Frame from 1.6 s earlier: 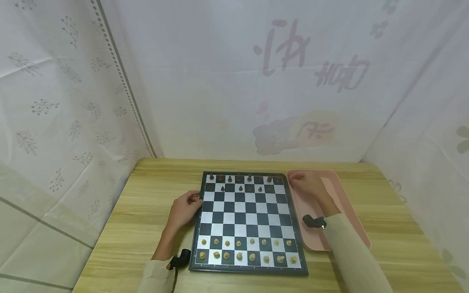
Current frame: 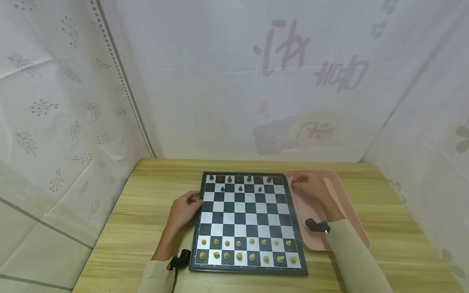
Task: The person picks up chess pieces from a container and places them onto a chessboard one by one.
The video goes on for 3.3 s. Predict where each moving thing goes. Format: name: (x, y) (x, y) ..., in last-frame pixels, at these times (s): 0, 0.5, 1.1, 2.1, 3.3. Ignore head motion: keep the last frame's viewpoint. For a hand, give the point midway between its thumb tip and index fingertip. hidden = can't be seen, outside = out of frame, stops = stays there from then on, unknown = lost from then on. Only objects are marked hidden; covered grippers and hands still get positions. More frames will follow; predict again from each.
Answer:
right hand: (302, 183) (303, 183) (302, 183) (291, 182) (289, 188)

